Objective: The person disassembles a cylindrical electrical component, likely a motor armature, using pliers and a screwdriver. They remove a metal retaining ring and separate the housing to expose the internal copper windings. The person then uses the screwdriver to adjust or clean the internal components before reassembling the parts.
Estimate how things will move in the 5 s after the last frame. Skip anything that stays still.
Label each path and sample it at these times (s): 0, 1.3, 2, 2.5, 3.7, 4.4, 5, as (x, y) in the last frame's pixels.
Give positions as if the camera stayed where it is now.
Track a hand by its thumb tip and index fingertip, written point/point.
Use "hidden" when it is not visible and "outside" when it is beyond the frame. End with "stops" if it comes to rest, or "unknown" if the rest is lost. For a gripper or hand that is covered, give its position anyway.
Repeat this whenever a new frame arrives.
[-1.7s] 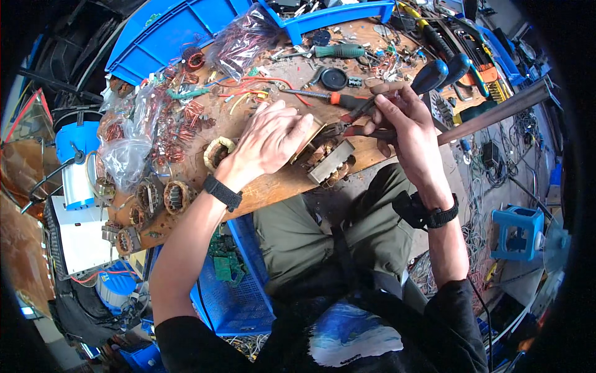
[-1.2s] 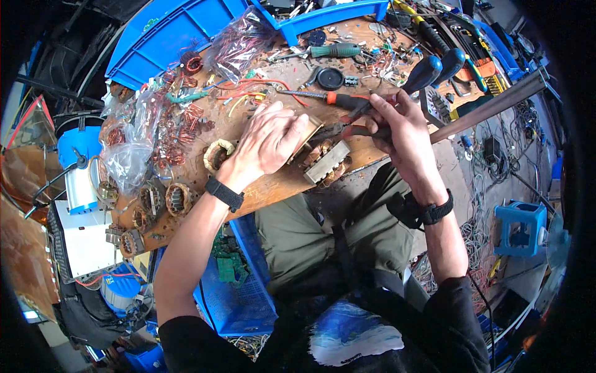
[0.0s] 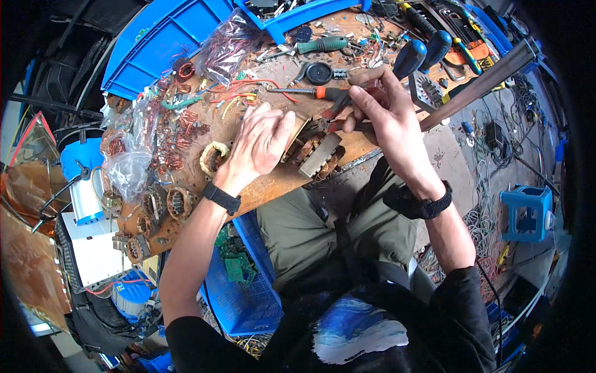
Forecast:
red and grey needle-nose pliers: (339, 117) (372, 171) (365, 175) (348, 136) (367, 116) (325, 168) (323, 162)
electric motor with brass housing: (312, 148) (309, 141) (319, 123) (316, 121) (316, 124) (308, 128) (311, 129)
left hand: (288, 119)/(284, 126) (276, 133)/(283, 109) (299, 89)/(276, 111) (293, 80)/(266, 116) (292, 104)/(278, 114) (281, 117)/(271, 118) (288, 117)/(273, 131)
right hand: (354, 87)/(355, 85) (387, 185)/(387, 175) (356, 198)/(358, 181) (338, 153)/(356, 129) (368, 135)/(370, 133) (337, 187)/(330, 178) (329, 184)/(333, 175)

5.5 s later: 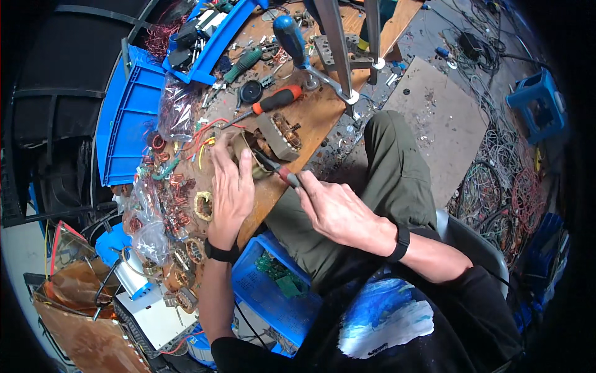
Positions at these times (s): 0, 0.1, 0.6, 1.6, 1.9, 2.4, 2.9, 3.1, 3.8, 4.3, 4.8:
left hand: (246, 153)/(228, 136) (253, 165)/(229, 137) (256, 176)/(232, 140) (255, 176)/(232, 138) (254, 176)/(232, 138) (254, 176)/(230, 136) (252, 170)/(231, 133) (250, 168)/(232, 131) (251, 167)/(231, 131) (249, 171)/(230, 136) (248, 167)/(227, 131)
right hand: (299, 196)/(306, 185) (298, 198)/(305, 186) (302, 198)/(298, 164) (294, 200)/(280, 163) (299, 198)/(284, 173) (295, 206)/(282, 168) (302, 203)/(289, 178) (299, 201)/(281, 172) stops

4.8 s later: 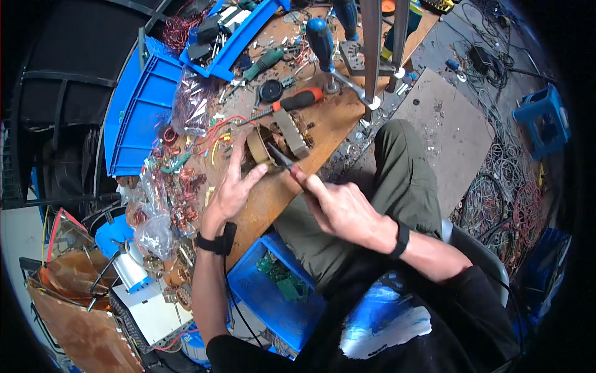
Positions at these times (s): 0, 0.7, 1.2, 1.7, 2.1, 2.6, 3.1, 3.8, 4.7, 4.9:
red and grey needle-nose pliers: (294, 171) (316, 176) (312, 185) (309, 181) (304, 180) (297, 174) (294, 175) (293, 172) (324, 180) (335, 180)
left hand: (265, 162)/(244, 126) (264, 164)/(243, 129) (256, 158)/(241, 127) (261, 141)/(249, 118) (267, 142)/(245, 108) (261, 140)/(253, 101) (257, 141)/(254, 107) (260, 136)/(256, 108) (273, 144)/(260, 112) (291, 173)/(262, 123)
right hand: (313, 202)/(299, 168) (327, 208)/(322, 177) (318, 208)/(317, 178) (314, 197)/(313, 180) (304, 187)/(309, 181) (301, 181)/(301, 178) (298, 182)/(299, 173) (299, 178)/(300, 172) (333, 195)/(327, 179) (341, 198)/(340, 179)

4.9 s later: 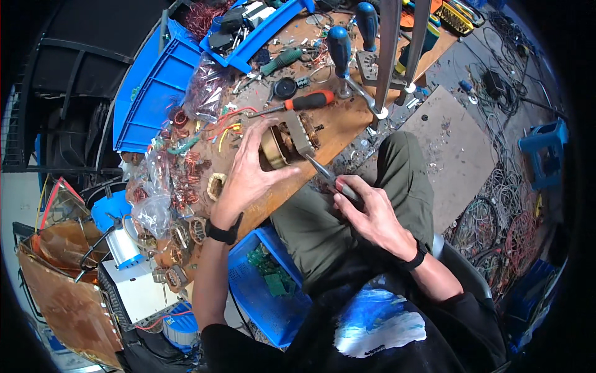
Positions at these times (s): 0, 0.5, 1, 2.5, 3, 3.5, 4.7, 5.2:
red and grey needle-nose pliers: (335, 182) (311, 105) (295, 107) (307, 106) (296, 112) (300, 111) (289, 108) (304, 122)
electric motor with brass housing: (289, 140) (278, 141) (280, 144) (289, 142) (281, 149) (280, 151) (271, 144) (278, 145)
left hand: (294, 170)/(273, 119) (285, 169)/(255, 124) (288, 174)/(257, 124) (260, 167)/(256, 154) (252, 173)/(250, 166) (248, 179)/(247, 168) (272, 178)/(241, 135) (260, 177)/(242, 142)
right hand: (338, 200)/(340, 182) (300, 154)/(312, 98) (301, 155)/(299, 101) (309, 157)/(315, 107) (301, 162)/(303, 108) (301, 160)/(307, 106) (290, 155)/(294, 103) (313, 147)/(312, 122)

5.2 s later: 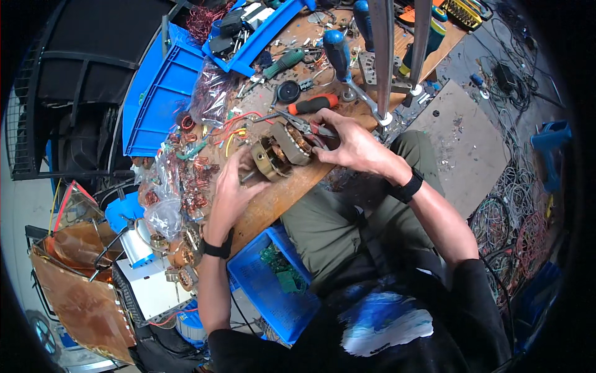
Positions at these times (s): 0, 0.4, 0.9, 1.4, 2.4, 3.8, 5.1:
red and grey needle-nose pliers: (307, 128) (312, 124) (310, 120) (323, 188) (344, 164) (293, 174) (292, 176)
left hand: (266, 182)/(247, 147) (252, 179)/(250, 168) (252, 178)/(250, 169) (252, 181)/(250, 170) (257, 180)/(258, 172) (253, 185)/(252, 174) (252, 180)/(252, 173)
right hand: (317, 152)/(315, 127) (316, 146)/(317, 126) (311, 140)/(316, 120) (327, 203)/(333, 182) (357, 184)/(352, 162) (311, 205)/(294, 173) (312, 201)/(297, 174)

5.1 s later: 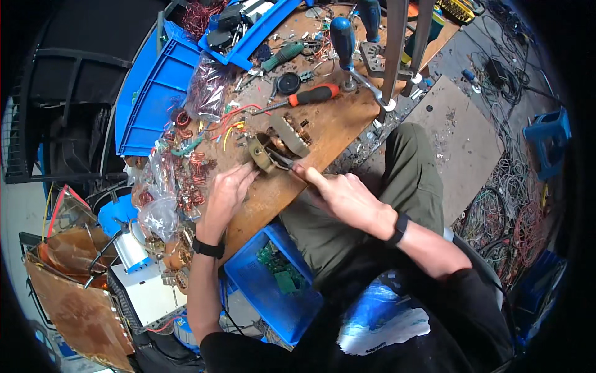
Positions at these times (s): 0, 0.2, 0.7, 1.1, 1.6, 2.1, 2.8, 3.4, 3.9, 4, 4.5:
red and grey needle-nose pliers: (295, 167) (297, 164) (303, 171) (334, 189) (311, 190) (306, 170) (302, 177) (307, 180) (294, 171) stops
right hand: (315, 192)/(300, 164) (317, 194)/(301, 161) (318, 197)/(310, 169) (342, 218)/(342, 188) (330, 222)/(317, 185) (325, 199)/(309, 164) (300, 199)/(306, 192) (315, 204)/(322, 183) (310, 187)/(322, 177) stops

